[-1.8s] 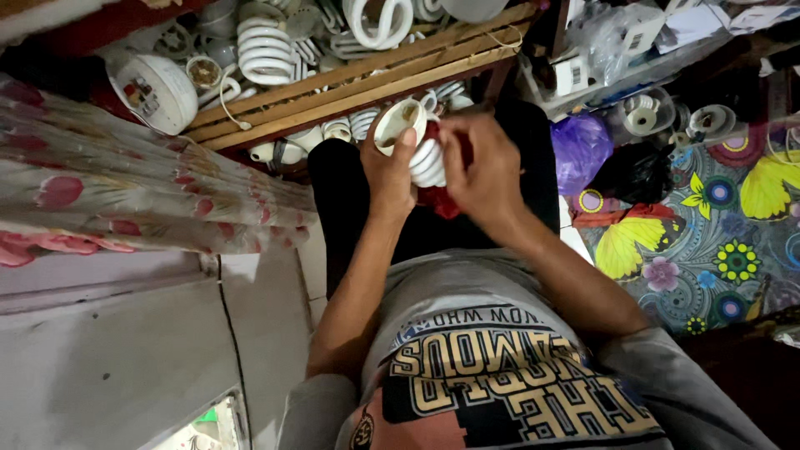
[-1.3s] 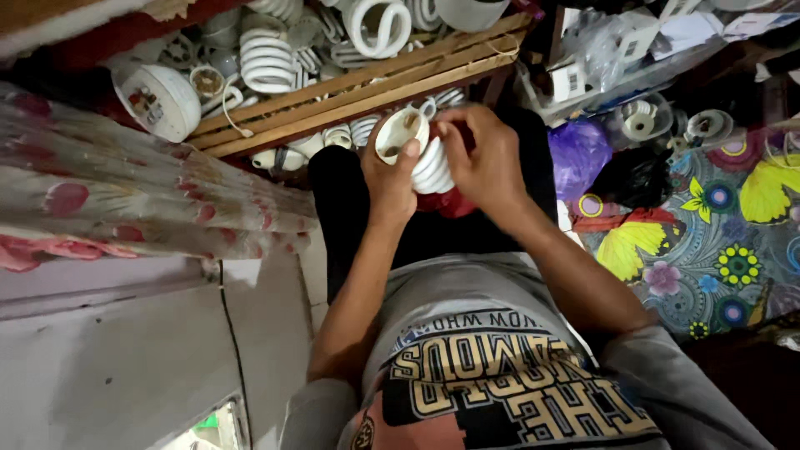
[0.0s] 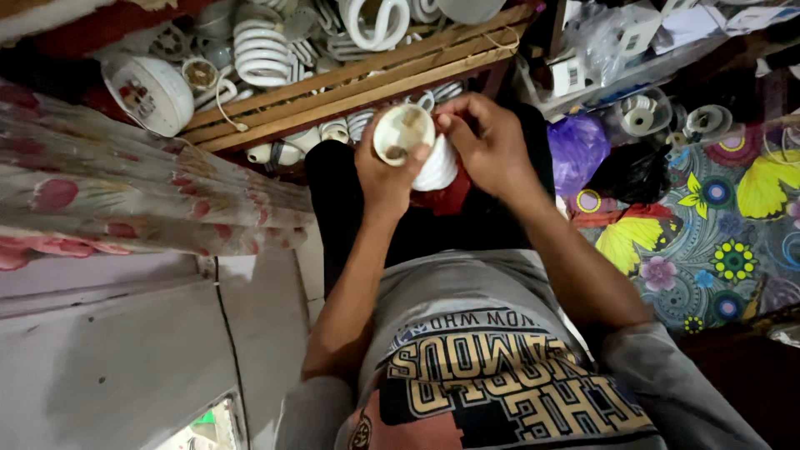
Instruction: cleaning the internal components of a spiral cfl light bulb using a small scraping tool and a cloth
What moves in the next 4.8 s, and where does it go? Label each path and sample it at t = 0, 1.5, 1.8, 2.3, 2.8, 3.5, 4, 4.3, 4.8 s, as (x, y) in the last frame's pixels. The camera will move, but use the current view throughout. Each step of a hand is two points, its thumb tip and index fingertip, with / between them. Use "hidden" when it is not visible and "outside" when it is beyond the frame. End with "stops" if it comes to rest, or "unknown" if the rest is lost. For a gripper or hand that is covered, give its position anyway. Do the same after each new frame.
white spiral CFL bulb: (416, 146) (420, 146) (407, 127) (400, 119) (409, 122) (400, 110) (392, 102) (397, 104) (399, 103)
red cloth: (446, 194) (455, 198) (427, 185) (427, 182) (435, 182) (427, 181) (416, 175) (426, 176) (428, 169)
left hand: (431, 145)/(393, 110) (427, 143)/(399, 108) (421, 114)/(394, 105) (419, 107)/(380, 89) (426, 109)/(393, 87) (412, 118)/(379, 81) (389, 106)/(371, 85) (391, 106)/(383, 77) (409, 115)/(382, 79)
right hand: (443, 117)/(437, 113) (456, 114)/(452, 108) (426, 154)/(422, 151) (441, 120)/(436, 115) (451, 107)/(445, 102) (441, 112)/(434, 102) (426, 124)/(421, 117) (438, 101)/(431, 99) (436, 94)/(432, 93)

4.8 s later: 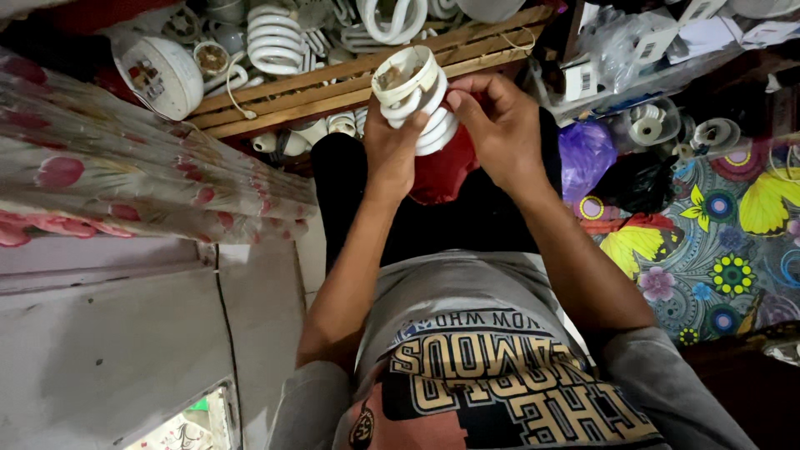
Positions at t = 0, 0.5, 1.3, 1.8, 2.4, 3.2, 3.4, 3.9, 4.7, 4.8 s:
red cloth: (442, 169) (440, 172) (439, 177) (430, 182) (426, 178) (427, 179) (438, 182) stops
left hand: (425, 113)/(399, 75) (401, 109)/(399, 69) (425, 106)/(413, 73) (428, 101)/(391, 76) (432, 110)/(399, 77) (436, 110)/(400, 79) (442, 108)/(408, 76) (433, 96)/(397, 72) (424, 100)/(389, 70) (431, 110)/(395, 69)
right hand: (455, 93)/(451, 91) (457, 98)/(456, 95) (458, 98)/(453, 98) (444, 130)/(442, 118) (449, 134)/(450, 126) (452, 135)/(449, 128) (462, 130)/(462, 121) (454, 137)/(455, 131) (452, 121)/(449, 111) (449, 119)/(454, 106)

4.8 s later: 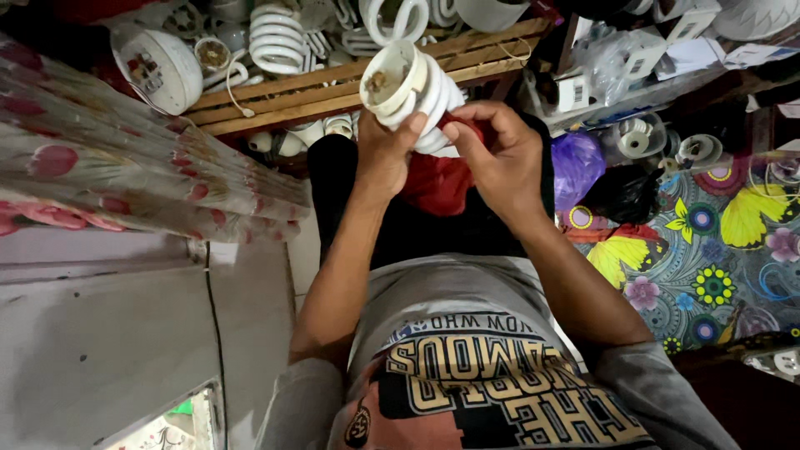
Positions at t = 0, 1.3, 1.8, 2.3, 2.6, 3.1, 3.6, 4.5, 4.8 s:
white spiral CFL bulb: (411, 96) (410, 95) (408, 90) (408, 85) (405, 76) (401, 71) (404, 75) (403, 80) (405, 88)
left hand: (433, 113)/(398, 71) (417, 99)/(402, 61) (407, 98)/(397, 63) (408, 97)/(387, 62) (408, 79)/(385, 46) (425, 70)/(380, 44) (411, 61)/(390, 54) (405, 62)/(400, 50) (410, 64)/(409, 57)
right hand: (451, 122)/(457, 110) (464, 109)/(465, 111) (453, 123)/(452, 128) (455, 133)/(457, 134) (463, 123)/(467, 115) (451, 124)/(455, 119) (443, 133)/(442, 137) (443, 129)/(442, 133) (450, 129)/(439, 130)

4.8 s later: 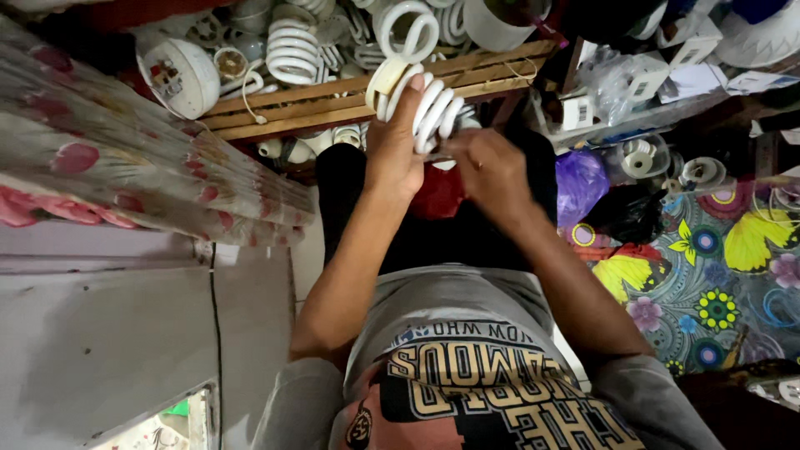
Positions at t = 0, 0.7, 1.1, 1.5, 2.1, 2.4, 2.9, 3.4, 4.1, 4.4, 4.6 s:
left hand: (420, 80)/(419, 73) (420, 76)/(425, 73) (417, 76)/(430, 67) (411, 75)/(418, 72) (405, 72)/(418, 71) (409, 71)/(424, 70) (415, 74)/(421, 65) (393, 80)/(416, 72) (411, 82)/(404, 71) (417, 88)/(400, 73) (418, 85)/(401, 75)
right hand: (456, 143)/(445, 143) (452, 149)/(453, 153) (459, 145)/(467, 137) (438, 165)/(444, 147) (448, 161)/(446, 162) (452, 168)/(445, 168) (431, 172)/(456, 139) (441, 151)/(445, 146) (448, 155)/(446, 151) (450, 155)/(452, 149) (443, 153)/(449, 148)

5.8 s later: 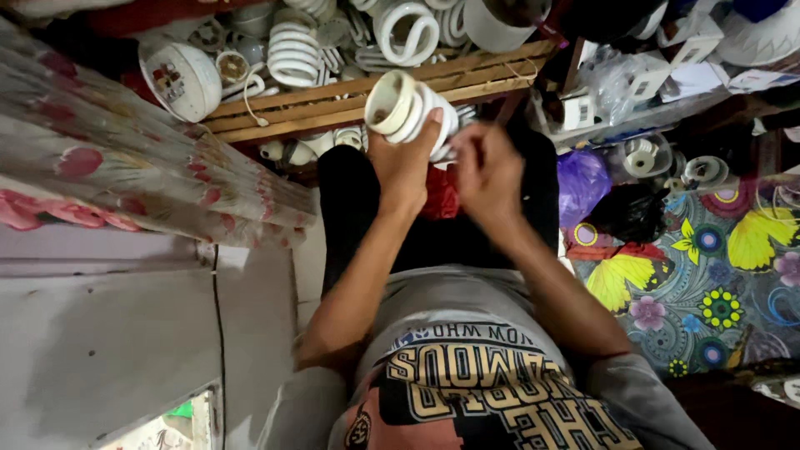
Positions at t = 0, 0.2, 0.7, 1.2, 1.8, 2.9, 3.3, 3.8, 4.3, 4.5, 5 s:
white spiral CFL bulb: (410, 112) (424, 125) (411, 121) (408, 127) (414, 120) (396, 111) (396, 107) (406, 106) (405, 100) (407, 101) (395, 95)
left hand: (452, 102)/(403, 95) (458, 131)/(413, 103) (437, 116)/(401, 86) (430, 119)/(384, 99) (446, 134)/(391, 85) (436, 113)/(363, 92) (427, 115)/(364, 89) (447, 119)/(388, 93) (444, 118)/(391, 85) (444, 120)/(398, 91) (432, 110)/(382, 86)
right hand: (462, 138)/(459, 139) (476, 110)/(475, 112) (459, 138)/(462, 134) (452, 143)/(450, 139) (457, 119)/(453, 120) (438, 138)/(438, 137) (453, 114)/(452, 125) (457, 118)/(455, 113) (460, 119)/(452, 114) (456, 122)/(449, 119) (454, 129)/(455, 112)

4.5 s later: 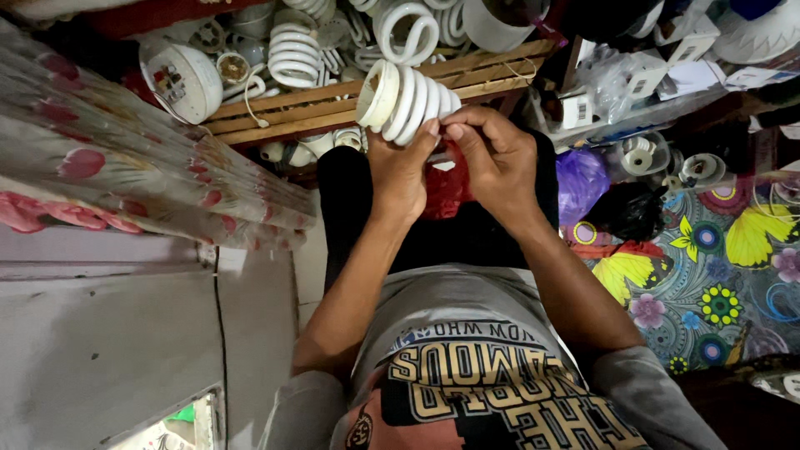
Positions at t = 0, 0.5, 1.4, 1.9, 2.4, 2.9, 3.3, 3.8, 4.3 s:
white spiral CFL bulb: (405, 103) (393, 97) (390, 86) (389, 87) (393, 90) (395, 107) (398, 108) (411, 123) (420, 144)
left hand: (442, 121)/(396, 93) (430, 111)/(380, 88) (426, 102)/(374, 74) (427, 106)/(373, 77) (426, 112)/(378, 84) (429, 114)/(379, 91) (436, 119)/(369, 89) (435, 136)/(378, 88) (438, 148)/(405, 112)
right hand: (455, 122)/(448, 120) (453, 130)/(453, 113) (438, 148)/(451, 123) (459, 130)/(462, 122) (462, 130)/(456, 121) (442, 134)/(454, 125) (447, 94)/(451, 86) (454, 120)/(458, 109) (459, 125)/(457, 115)

